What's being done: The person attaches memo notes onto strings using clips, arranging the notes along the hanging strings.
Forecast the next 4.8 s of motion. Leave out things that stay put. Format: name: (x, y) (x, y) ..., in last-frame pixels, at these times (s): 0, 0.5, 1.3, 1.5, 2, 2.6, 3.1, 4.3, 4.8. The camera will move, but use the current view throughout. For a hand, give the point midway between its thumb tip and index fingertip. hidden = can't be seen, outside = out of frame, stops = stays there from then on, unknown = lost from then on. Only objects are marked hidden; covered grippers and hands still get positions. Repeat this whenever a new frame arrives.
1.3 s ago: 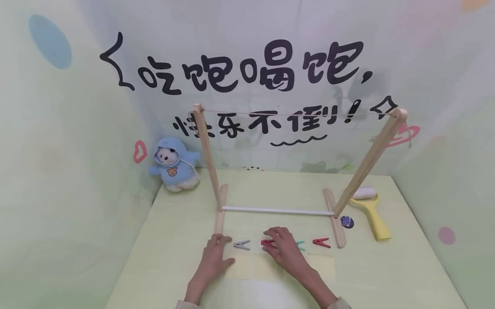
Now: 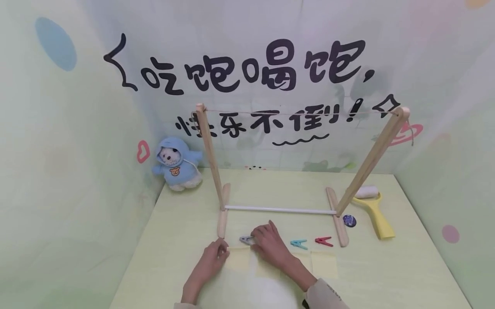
gray clip: (247, 240) (258, 224) (258, 110) (256, 100) (244, 110) (240, 114) stops
yellow memo note: (238, 259) (237, 240) (245, 136) (246, 133) (246, 129) (244, 133) (243, 131) stops
left hand: (230, 254) (228, 234) (231, 131) (233, 126) (233, 122) (230, 124) (232, 124) (235, 158) (264, 250)
right hand: (254, 243) (259, 219) (263, 100) (259, 88) (245, 98) (238, 107) (238, 107) (315, 171) (294, 223)

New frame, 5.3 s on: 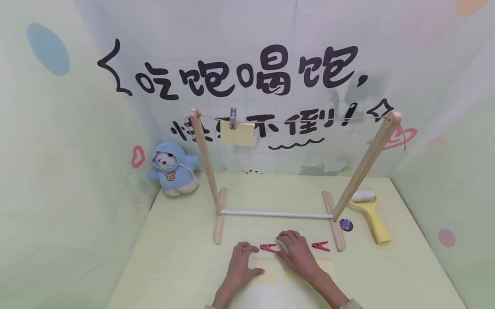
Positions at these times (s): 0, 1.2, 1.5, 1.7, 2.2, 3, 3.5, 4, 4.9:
red clip: (268, 248) (274, 240) (280, 233) (289, 217) (298, 152) (278, 115) (272, 120) stops
yellow memo note: (266, 270) (263, 260) (263, 248) (260, 229) (269, 170) (273, 142) stops
left hand: (263, 262) (257, 255) (256, 246) (251, 225) (258, 166) (262, 136) (263, 133) (262, 134) (260, 137)
right hand: (278, 249) (273, 239) (282, 231) (292, 216) (302, 146) (282, 103) (274, 111) (271, 114) (285, 111)

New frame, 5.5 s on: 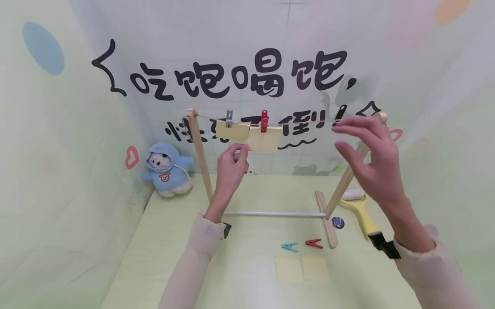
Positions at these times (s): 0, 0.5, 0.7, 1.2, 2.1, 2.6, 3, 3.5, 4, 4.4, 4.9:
turquoise clip: (289, 246) (289, 246) (289, 246) (289, 246) (291, 244) (299, 241) (308, 218) (322, 158) (310, 112) (303, 118) (299, 123)
yellow memo note: (288, 269) (288, 269) (288, 269) (288, 269) (286, 267) (287, 258) (290, 233) (295, 173) (304, 146) (300, 141) (300, 140)
left hand: (250, 148) (253, 181) (269, 221) (284, 261) (280, 261) (280, 259) (280, 231) (285, 171) (292, 144) (290, 138) (290, 137)
right hand: (335, 137) (322, 205) (314, 225) (300, 252) (298, 247) (301, 239) (314, 216) (330, 154) (316, 101) (307, 108) (304, 114)

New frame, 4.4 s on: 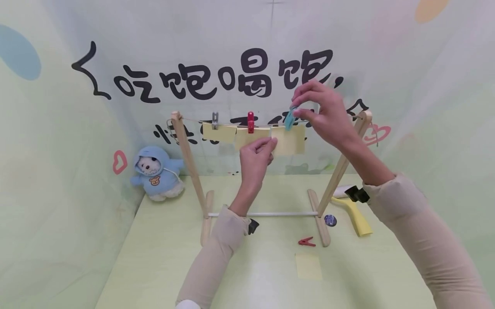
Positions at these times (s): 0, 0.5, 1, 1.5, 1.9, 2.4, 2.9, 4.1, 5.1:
red clip: (306, 242) (306, 242) (306, 242) (306, 242) (306, 242) (306, 242) (307, 241) (307, 245) (355, 131)
yellow memo note: (309, 267) (309, 267) (309, 267) (309, 267) (309, 267) (309, 267) (309, 267) (309, 267) (328, 171)
left hand: (278, 139) (278, 138) (278, 140) (283, 146) (285, 150) (294, 231) (299, 264) (300, 265) (312, 169)
right hand: (293, 108) (290, 114) (288, 115) (319, 114) (347, 161) (324, 222) (314, 248) (313, 248) (363, 129)

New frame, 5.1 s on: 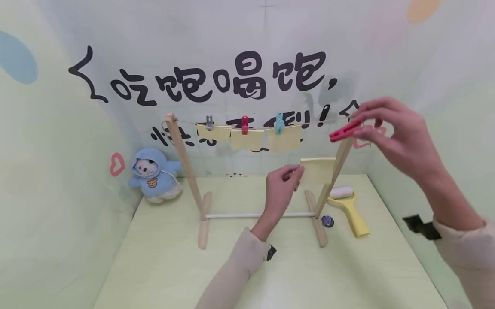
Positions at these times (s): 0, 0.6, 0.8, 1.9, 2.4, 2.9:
red clip: (345, 132) (325, 115) (323, 119) stops
yellow memo note: (318, 171) (321, 143) (322, 140) (320, 139) (320, 135) (320, 135)
left hand: (307, 170) (311, 141) (313, 139) (309, 143) (308, 149) (276, 174)
right hand: (354, 130) (333, 107) (330, 112) (325, 118) (338, 110) (360, 157)

